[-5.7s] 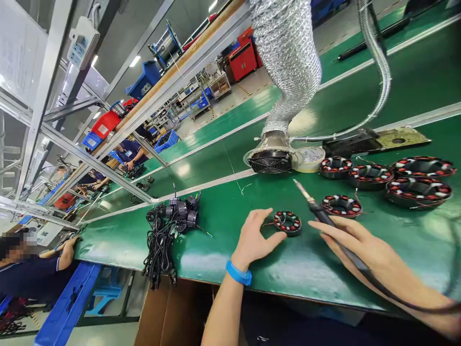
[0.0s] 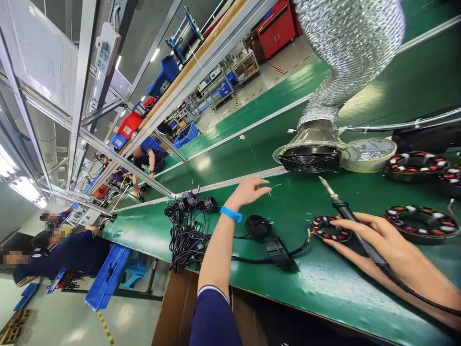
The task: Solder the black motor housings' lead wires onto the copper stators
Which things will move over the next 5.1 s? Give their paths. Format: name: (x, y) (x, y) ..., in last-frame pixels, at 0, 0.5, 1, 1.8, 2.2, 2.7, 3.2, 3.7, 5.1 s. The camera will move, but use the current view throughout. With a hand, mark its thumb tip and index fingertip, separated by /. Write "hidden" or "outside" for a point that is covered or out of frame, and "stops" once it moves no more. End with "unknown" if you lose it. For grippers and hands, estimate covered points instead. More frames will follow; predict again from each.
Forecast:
soldering iron: (357, 229) (347, 222) (317, 211) (311, 202) (312, 197) (320, 200) (309, 207) (346, 210) (342, 207)
copper-wound stator ring: (331, 230) (323, 221) (301, 216) (296, 214) (297, 218) (302, 220) (296, 215) (302, 216) (302, 216)
black motor housing with cable: (258, 227) (258, 227) (258, 227) (271, 233) (272, 234) (274, 237) (271, 235) (270, 229) (269, 227)
thin solder wire: (258, 165) (239, 164) (249, 155) (252, 150) (254, 151) (254, 155) (254, 154) (247, 159) (247, 162)
left hand: (267, 191)/(268, 190) (240, 185)/(246, 191) (284, 213)/(276, 214) (288, 208)/(281, 208) (292, 210)/(286, 213) (307, 223)/(297, 224) (290, 212)/(285, 218) (281, 209)/(281, 213) (282, 206)/(283, 213)
right hand: (333, 240)/(327, 222) (322, 230)/(320, 214) (299, 219)/(294, 207) (285, 204)/(289, 198) (288, 202)/(289, 192) (284, 200)/(289, 192) (286, 206)/(284, 200) (321, 194)/(310, 204) (326, 190)/(314, 203)

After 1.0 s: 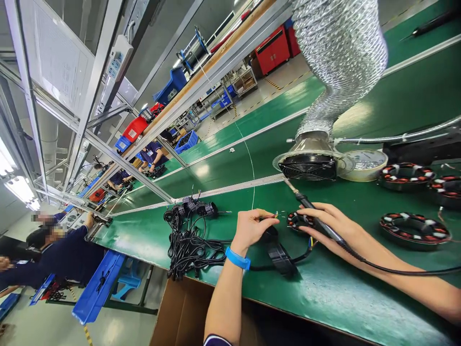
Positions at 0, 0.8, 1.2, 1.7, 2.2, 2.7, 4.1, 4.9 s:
soldering iron: (317, 217) (312, 207) (312, 203) (320, 206) (310, 212) (345, 215) (341, 212) (298, 213)
black motor housing with cable: (268, 235) (275, 235) (276, 237) (277, 240) (274, 238) (272, 233) stops
left hand: (285, 218)/(277, 219) (290, 212)/(282, 213) (294, 214)/(287, 218) (309, 228)/(298, 229) (291, 217)/(286, 223) (281, 215)/(282, 219) stops
right hand: (300, 224)/(295, 212) (287, 209)/(290, 203) (289, 207)/(290, 197) (285, 205)/(290, 198) (287, 211)/(286, 206) (322, 199)/(311, 210) (326, 195)/(314, 208) (284, 212)/(273, 202)

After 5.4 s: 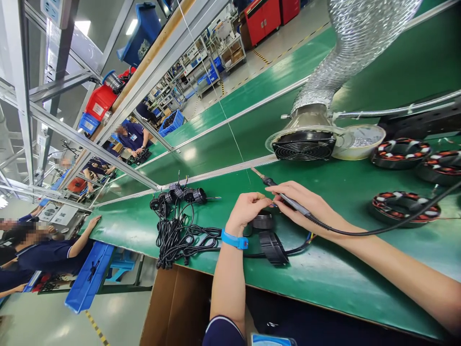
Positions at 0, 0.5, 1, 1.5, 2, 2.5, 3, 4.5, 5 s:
soldering iron: (288, 199) (340, 204) (340, 203) (345, 200) (295, 198) (287, 200) (286, 200) (317, 208) (314, 207)
copper-wound stator ring: (282, 205) (291, 207) (291, 207) (291, 207) (286, 208) (279, 209) (278, 208) (292, 205) (291, 205)
black motor housing with cable: (263, 220) (262, 221) (262, 220) (262, 221) (262, 221) (265, 224) (266, 224) (265, 228) (266, 231)
left hand: (273, 201)/(271, 207) (270, 205)/(269, 208) (271, 204)/(271, 208) (271, 203)/(270, 208) (272, 203)/(270, 208) (277, 203)/(275, 209) (273, 203)/(273, 208) (277, 204)/(274, 211) (282, 205)/(275, 213)
right hand: (276, 200)/(264, 191) (322, 187)/(309, 200) (319, 185)/(307, 201) (330, 181)/(312, 196) (279, 199)/(268, 185) (275, 200)/(262, 190) (275, 198)/(262, 192) (290, 214)/(292, 193) (291, 211)/(291, 192)

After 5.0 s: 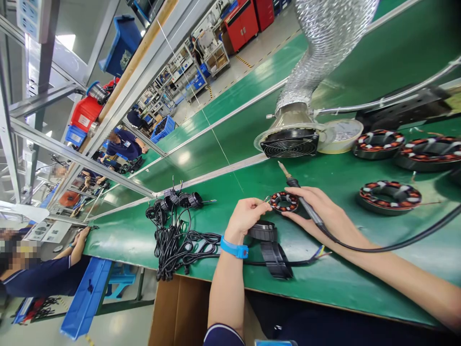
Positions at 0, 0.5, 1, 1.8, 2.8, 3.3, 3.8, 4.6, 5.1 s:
soldering iron: (306, 204) (336, 233) (338, 230) (334, 224) (339, 223) (340, 223) (337, 224) (348, 217) (394, 192)
copper-wound stator ring: (284, 203) (284, 204) (284, 204) (284, 204) (284, 204) (284, 204) (284, 204) (284, 204) (251, 174)
copper-wound stator ring: (389, 197) (389, 197) (389, 197) (389, 197) (389, 197) (389, 197) (389, 197) (389, 197) (372, 194)
black motor housing with cable: (263, 232) (263, 232) (263, 232) (263, 232) (256, 225) (255, 224) (251, 222) (252, 216) (233, 187)
thin solder wire: (225, 156) (225, 157) (225, 158) (224, 157) (220, 152) (226, 151) (228, 148) (237, 153) (228, 149)
left hand: (275, 204)/(270, 212) (275, 204)/(269, 211) (274, 204)/(269, 211) (276, 202)/(269, 211) (283, 208)/(265, 212) (272, 197)/(261, 206) (274, 197)/(261, 204) (275, 191)/(261, 199) (249, 167)/(242, 170)
right hand: (284, 210)/(283, 191) (319, 218)/(305, 227) (324, 215)/(308, 222) (318, 210)/(303, 213) (323, 209)/(308, 213) (321, 211)/(306, 214) (323, 210)/(301, 213) (333, 207)/(313, 206) (385, 191)/(369, 171)

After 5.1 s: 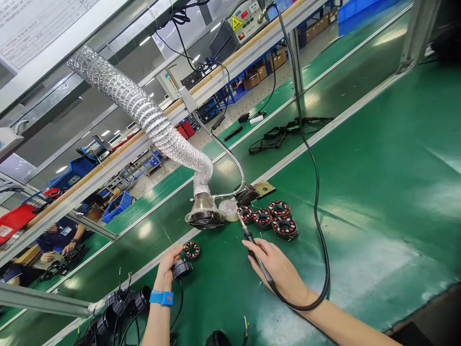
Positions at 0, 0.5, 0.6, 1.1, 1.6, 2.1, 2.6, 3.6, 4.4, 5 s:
soldering iron: (256, 254) (248, 269) (242, 279) (237, 276) (231, 276) (227, 274) (228, 273) (226, 272) stops
copper-wound stator ring: (254, 256) (243, 267) (236, 278) (230, 280) (226, 280) (226, 281) (224, 279) (223, 281) (224, 277) (225, 276)
thin solder wire: (166, 234) (150, 250) (149, 250) (143, 251) stops
left hand: (187, 245)/(184, 248) (163, 254)/(166, 255) (175, 265)/(181, 267) (213, 278)/(214, 269) (206, 276)/(210, 283) (212, 274)/(213, 282) (214, 272)/(213, 279) (217, 290)/(217, 294) (213, 297)/(210, 300) (215, 277)/(217, 289)
right hand: (254, 254)/(241, 241) (250, 273)/(232, 265) (244, 282)/(227, 276) (226, 290)/(222, 266) (224, 290)/(216, 270) (229, 291)/(213, 274) (225, 290)/(214, 273) (221, 291)/(214, 272) stops

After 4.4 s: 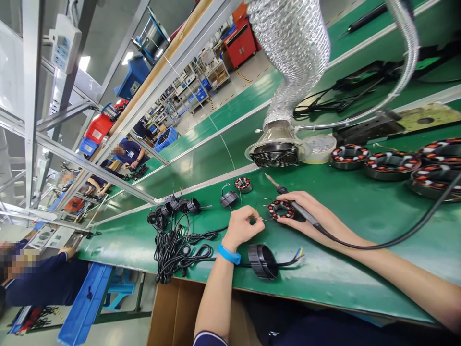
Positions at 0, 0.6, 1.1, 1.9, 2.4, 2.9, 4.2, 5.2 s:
soldering iron: (295, 205) (293, 205) (296, 204) (308, 209) (292, 212) (292, 214) (309, 195) (316, 202)
black motor housing with cable: (263, 261) (263, 261) (266, 267) (261, 247) (258, 236) (255, 235) (250, 228) (251, 228)
thin solder wire: (228, 152) (228, 152) (246, 148) (234, 162) (218, 164) (208, 163) (215, 163) (218, 162)
left hand: (263, 221)/(258, 222) (278, 206)/(272, 217) (305, 256)/(296, 254) (280, 238)/(283, 240) (267, 218)/(272, 229) (274, 209)/(268, 216) (261, 204)/(262, 208) (263, 202)/(264, 206)
right hand: (278, 216)/(276, 200) (278, 217)/(273, 202) (280, 214)/(276, 198) (288, 214)/(286, 202) (274, 215)/(272, 206) (273, 217)/(272, 205) (290, 192)/(285, 191) (295, 193)/(289, 202)

